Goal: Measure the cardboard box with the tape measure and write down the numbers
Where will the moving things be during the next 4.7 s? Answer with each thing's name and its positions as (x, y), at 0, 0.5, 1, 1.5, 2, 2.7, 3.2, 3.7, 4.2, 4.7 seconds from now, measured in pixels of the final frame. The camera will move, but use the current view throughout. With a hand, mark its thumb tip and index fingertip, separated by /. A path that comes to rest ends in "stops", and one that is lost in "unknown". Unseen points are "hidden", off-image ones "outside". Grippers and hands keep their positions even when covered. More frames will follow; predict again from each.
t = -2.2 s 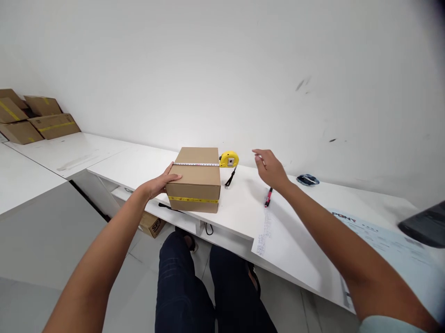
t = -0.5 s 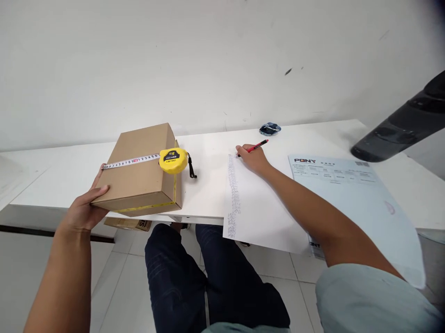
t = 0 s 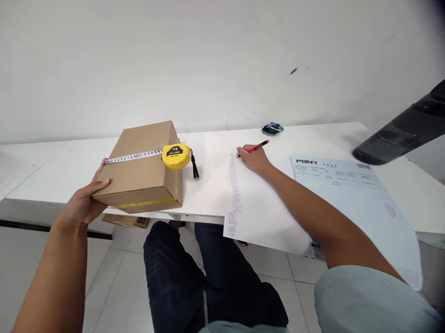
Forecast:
brown cardboard box with yellow tape: (141, 167) (142, 167) (143, 167) (142, 167) (142, 167) (143, 167) (141, 175) (139, 186) (140, 188) (133, 197)
red and black pen: (255, 147) (255, 148) (256, 149) (256, 148) (257, 147) (258, 147) (239, 161) (233, 166) (221, 178) (221, 178)
right hand: (238, 149)/(242, 158) (239, 150)/(242, 159) (242, 150)/(244, 159) (241, 149)/(246, 157) (243, 150)/(247, 157) (243, 149)/(247, 156) (245, 155)/(239, 150) (190, 165)/(177, 149) (164, 175)/(168, 150) (154, 152)/(178, 138)

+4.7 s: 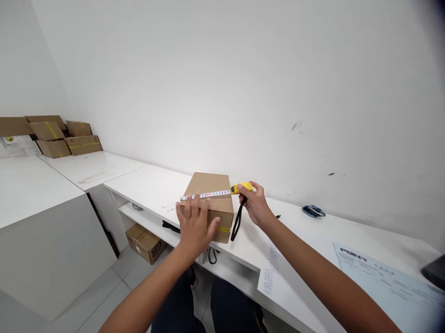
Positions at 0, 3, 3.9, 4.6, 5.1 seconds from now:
brown cardboard box with yellow tape: (208, 205) (250, 207) (252, 213) (250, 208) (250, 205)
yellow tape measure: (243, 189) (268, 186) (266, 186) (268, 184) (283, 183)
left hand: (214, 215)/(205, 198) (220, 191)/(214, 194) (238, 203)/(235, 192) (255, 202)/(257, 189) (256, 202)/(254, 189)
right hand: (237, 184)/(248, 182) (259, 189)/(271, 189) (258, 187)/(269, 188) (259, 186)/(269, 187) (275, 185)/(283, 184)

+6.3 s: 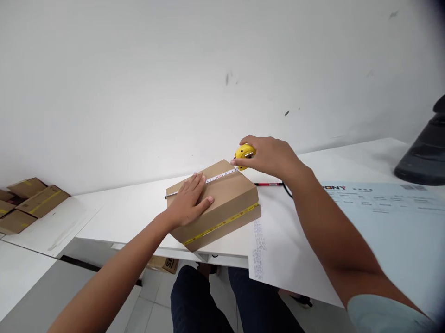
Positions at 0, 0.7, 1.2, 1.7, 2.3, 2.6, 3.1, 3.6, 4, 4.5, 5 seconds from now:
brown cardboard box with yellow tape: (214, 204) (207, 206) (211, 207) (215, 207) (215, 203) (205, 207) (210, 201) (210, 203) (210, 200) (197, 211) (179, 228)
yellow tape measure: (245, 154) (226, 214) (239, 254) (237, 254) (240, 253) (231, 197) (226, 206) (240, 175) (244, 155) (227, 180) (208, 189)
left hand: (213, 197)/(206, 176) (208, 191)/(205, 180) (210, 194)/(194, 179) (197, 177)/(192, 181) (201, 178)/(197, 167) (197, 178)/(198, 168) (202, 179)/(197, 167) (193, 170)/(192, 173) (197, 171)/(193, 178) unknown
right hand: (233, 160)/(241, 150) (220, 218)/(219, 213) (230, 258)/(243, 263) (222, 259)/(236, 260) (216, 241)/(225, 247) (209, 206)/(204, 199) (204, 223)/(204, 208) (225, 173)/(224, 167) (233, 152)/(233, 141) (227, 177)/(214, 176) (210, 196)/(196, 184)

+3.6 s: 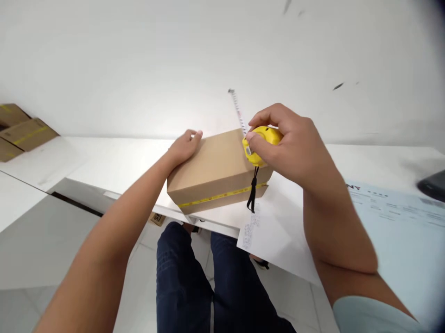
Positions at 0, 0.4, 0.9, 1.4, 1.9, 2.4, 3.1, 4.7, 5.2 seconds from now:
brown cardboard box with yellow tape: (217, 171) (215, 167) (201, 177) (180, 190) (181, 189) (184, 186) (188, 186) (171, 190) (174, 185)
yellow tape measure: (263, 145) (278, 121) (249, 147) (218, 155) (225, 155) (228, 152) (235, 149) (229, 150) (229, 150)
red and black pen: (286, 168) (286, 168) (286, 168) (286, 168) (286, 168) hidden hidden (264, 165) (256, 153)
right hand: (250, 137)/(249, 130) (274, 108)/(279, 92) (257, 140)/(240, 136) (224, 162)/(209, 145) (227, 157)/(217, 156) (235, 154)/(230, 144) (237, 153)/(227, 142) (267, 163)/(270, 163) (255, 153)/(252, 151)

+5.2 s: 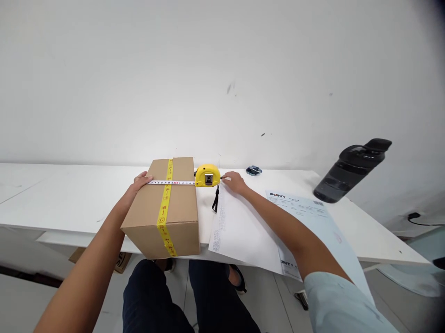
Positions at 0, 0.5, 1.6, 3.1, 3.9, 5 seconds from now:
brown cardboard box with yellow tape: (165, 205) (166, 202) (173, 199) (170, 200) (169, 200) (166, 205)
red and black pen: (225, 178) (237, 171) (241, 176) (244, 176) (244, 177) (222, 185)
right hand: (225, 179)/(222, 177) (231, 173)/(230, 174) (230, 179)/(236, 183) (231, 179)/(236, 185) (232, 179)/(237, 184) (227, 180)/(224, 174)

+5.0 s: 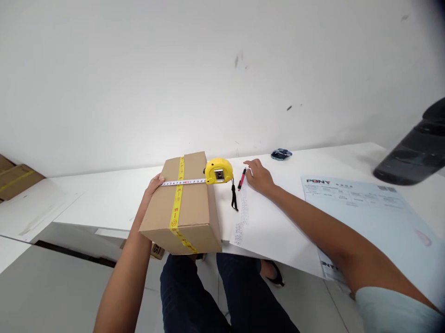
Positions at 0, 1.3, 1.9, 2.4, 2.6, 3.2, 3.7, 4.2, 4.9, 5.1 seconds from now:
brown cardboard box with yellow tape: (181, 204) (190, 207) (190, 207) (194, 205) (193, 204) (193, 205) (194, 206) (196, 208) (192, 207) (184, 208)
yellow tape measure: (219, 171) (201, 151) (203, 148) (197, 153) (195, 152) (177, 160) (172, 152) (169, 157) (215, 110) (239, 116)
left hand: (166, 179)/(169, 175) (164, 189)/(164, 191) (197, 218)/(200, 207) (195, 221)/(201, 196) (203, 218)/(200, 197) (205, 213)/(198, 200) (208, 213)/(199, 202) (214, 217)/(199, 207) (205, 219)/(195, 206) (175, 222)/(169, 208)
right hand: (247, 171)/(243, 164) (200, 150)/(195, 142) (194, 161)/(198, 135) (188, 161)/(190, 140) (189, 162)/(192, 144) (178, 169)/(174, 149) (172, 162)/(168, 148) (169, 165)/(172, 144) (210, 112)/(215, 107) (231, 111)/(237, 112)

